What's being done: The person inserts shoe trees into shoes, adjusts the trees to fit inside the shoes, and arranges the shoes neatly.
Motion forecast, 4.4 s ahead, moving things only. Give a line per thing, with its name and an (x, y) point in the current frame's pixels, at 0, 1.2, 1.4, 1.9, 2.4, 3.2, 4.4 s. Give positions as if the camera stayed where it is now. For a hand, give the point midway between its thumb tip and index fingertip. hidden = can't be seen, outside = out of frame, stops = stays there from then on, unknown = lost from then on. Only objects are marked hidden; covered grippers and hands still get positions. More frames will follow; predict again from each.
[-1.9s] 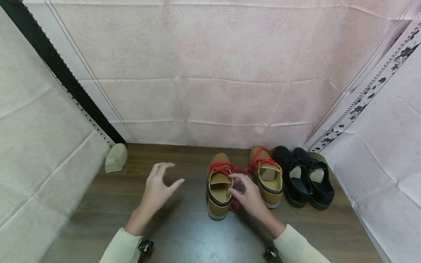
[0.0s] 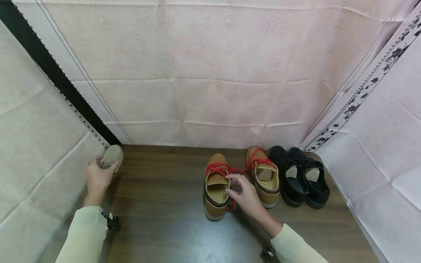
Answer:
beige shoe tree: (112, 156) (114, 157) (114, 158) (116, 159) (120, 159) (132, 160) (162, 164)
left hand: (108, 159) (109, 164) (109, 164) (110, 165) (114, 166) (126, 167) (152, 170)

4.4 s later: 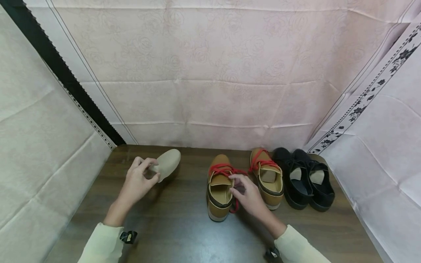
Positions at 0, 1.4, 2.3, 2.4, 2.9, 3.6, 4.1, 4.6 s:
beige shoe tree: (166, 164) (192, 179) (209, 193) (210, 193) (216, 194) (223, 194) stops
left hand: (157, 169) (176, 174) (198, 184) (201, 185) (210, 187) (222, 191) (221, 191) (225, 189)

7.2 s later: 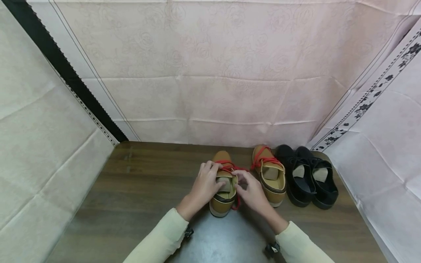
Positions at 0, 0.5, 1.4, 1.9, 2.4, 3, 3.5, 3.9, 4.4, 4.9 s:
beige shoe tree: (226, 186) (225, 184) (221, 183) (221, 183) (221, 183) (221, 183) (221, 183) (222, 182) (227, 177) (234, 173)
tan shoe with red laces: (224, 183) (224, 183) (222, 183) (222, 183) (222, 182) (222, 182) (222, 183) (223, 181) (228, 176) (235, 173)
left hand: (223, 176) (222, 175) (218, 174) (216, 181) (217, 187) (222, 199) (222, 203) (221, 200) (226, 194) (235, 190)
right hand: (232, 180) (232, 180) (231, 179) (236, 178) (238, 181) (243, 184) (251, 185) (254, 184) (260, 186) (263, 188)

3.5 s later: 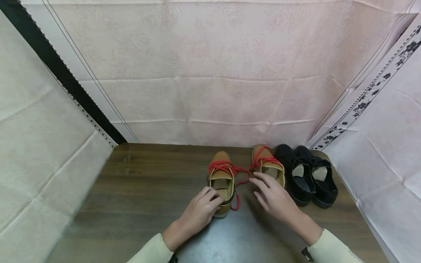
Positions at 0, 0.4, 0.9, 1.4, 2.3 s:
beige shoe tree: (220, 184) (222, 182) (227, 177) (234, 174) (244, 171)
tan shoe with red laces: (222, 183) (223, 182) (227, 176) (234, 173) (243, 170)
left hand: (222, 204) (221, 201) (226, 195) (235, 191) (246, 188)
right hand: (250, 185) (254, 185) (260, 187) (263, 188) (267, 185)

